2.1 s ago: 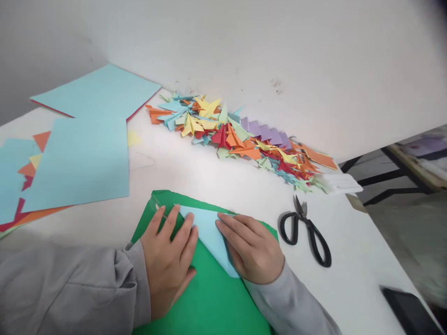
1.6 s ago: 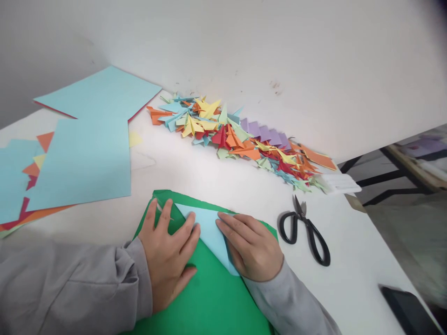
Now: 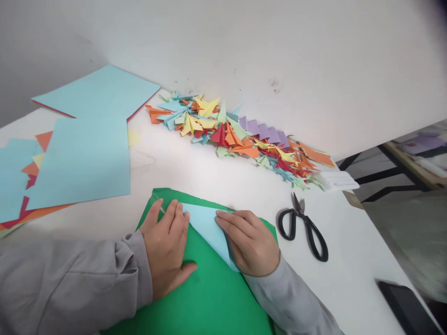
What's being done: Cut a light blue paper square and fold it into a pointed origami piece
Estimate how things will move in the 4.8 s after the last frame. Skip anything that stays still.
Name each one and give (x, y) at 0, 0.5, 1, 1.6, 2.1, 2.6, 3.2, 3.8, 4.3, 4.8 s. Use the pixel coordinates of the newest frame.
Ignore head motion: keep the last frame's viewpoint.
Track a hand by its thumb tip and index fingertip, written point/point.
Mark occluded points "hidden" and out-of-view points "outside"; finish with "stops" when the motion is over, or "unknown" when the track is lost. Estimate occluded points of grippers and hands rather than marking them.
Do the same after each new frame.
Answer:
left hand: (199, 259)/(191, 216) (196, 271)/(202, 229) (198, 267)/(202, 229) (198, 266)/(196, 225) (205, 311)/(209, 240) (210, 326)/(219, 252) (204, 325)/(221, 263) (197, 224)/(201, 208) (199, 224)/(200, 203) (197, 222)/(198, 204)
right hand: (230, 231)/(213, 220) (229, 230)/(214, 220) (229, 230)/(214, 220) (228, 230)/(214, 220) (225, 229)/(214, 218) (224, 227)/(212, 218) (227, 224)/(218, 216) (197, 249)/(198, 220) (197, 244)/(196, 221) (193, 242)/(197, 212)

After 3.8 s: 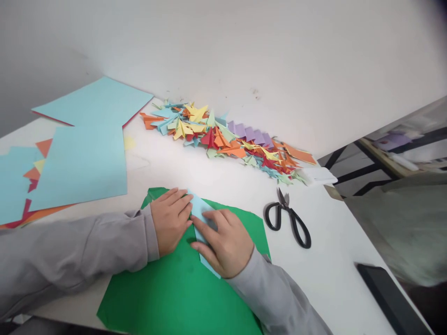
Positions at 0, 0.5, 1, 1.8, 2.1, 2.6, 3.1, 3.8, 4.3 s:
left hand: (191, 221)/(195, 206) (194, 220)/(194, 202) (191, 219)/(193, 203) (190, 220)/(191, 203) (191, 221)/(192, 204) (191, 222)/(192, 200) (193, 221)/(192, 200) (193, 222)/(195, 197) (202, 206)/(200, 193)
right hand: (192, 244)/(192, 218) (192, 238)/(191, 218) (188, 238)/(191, 210) (189, 238)/(191, 210) (189, 237)/(192, 211) (189, 238)/(191, 210) (185, 239)/(191, 207) (184, 239)/(190, 207) (184, 225)/(195, 209)

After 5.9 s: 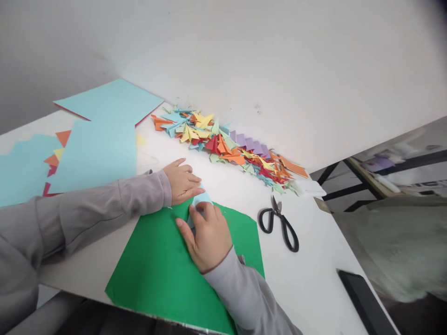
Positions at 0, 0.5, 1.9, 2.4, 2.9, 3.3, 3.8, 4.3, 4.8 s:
light blue folded paper: (201, 205) (205, 214) (201, 215) (200, 214) (203, 209) (209, 216) (210, 217) (205, 225) (204, 218)
right hand: (178, 220)/(189, 209) (170, 245)/(182, 225) (196, 190)/(198, 180) (197, 180)/(198, 173) (206, 183)/(207, 172) (208, 195)/(215, 194) (211, 196)/(219, 193) (211, 193)/(217, 195) (208, 195)/(216, 196)

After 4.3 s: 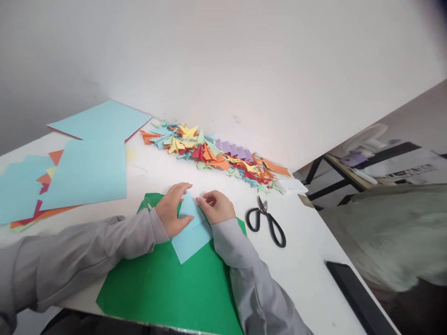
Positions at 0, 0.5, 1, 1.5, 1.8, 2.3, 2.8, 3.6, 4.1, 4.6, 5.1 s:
light blue folded paper: (192, 228) (191, 221) (192, 196) (199, 192) (200, 190) (199, 186) (201, 187) (202, 190) (198, 196) (193, 200) (195, 198)
left hand: (190, 216)/(194, 187) (187, 213)/(193, 186) (187, 198)/(189, 193) (187, 214)/(195, 187) (187, 205)/(194, 191) (188, 202)/(188, 201) (187, 194)/(180, 188) (189, 200)/(184, 198) (187, 192)/(187, 192) stops
right hand: (197, 198)/(203, 200) (194, 200)/(201, 201) (204, 192)/(208, 174) (208, 191)/(205, 187) (209, 191)/(207, 187) (201, 198)/(202, 194) (199, 194)/(216, 175) (194, 200)/(198, 198) (189, 206)/(193, 203) (185, 208)/(189, 208) (188, 203)/(192, 204)

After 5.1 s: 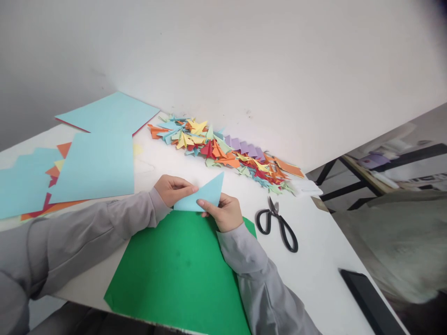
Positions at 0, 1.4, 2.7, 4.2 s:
light blue folded paper: (205, 196) (210, 193) (214, 205) (220, 199)
left hand: (199, 192)/(196, 192) (198, 204)/(199, 191) (195, 203)/(201, 206) (198, 203)/(195, 209)
right hand: (197, 201)/(201, 202) (200, 203)/(205, 205) (208, 207)/(211, 202) (209, 202)/(211, 201)

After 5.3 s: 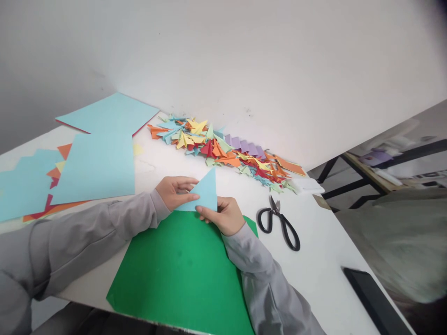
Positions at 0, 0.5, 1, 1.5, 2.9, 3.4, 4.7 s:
light blue folded paper: (203, 195) (203, 198) (200, 197) (200, 197) (200, 186) (197, 191) (193, 204)
left hand: (200, 198)/(201, 184) (200, 204)/(200, 195) (198, 203)/(199, 194) (199, 204)/(200, 195) (198, 193)/(191, 186) (202, 193)/(210, 192) (200, 195)/(202, 199)
right hand: (195, 212)/(201, 215) (195, 213)/(201, 214) (202, 202)/(205, 207) (203, 200)/(206, 208) (209, 197)/(209, 196) (210, 198)/(206, 198) (212, 194)/(211, 204)

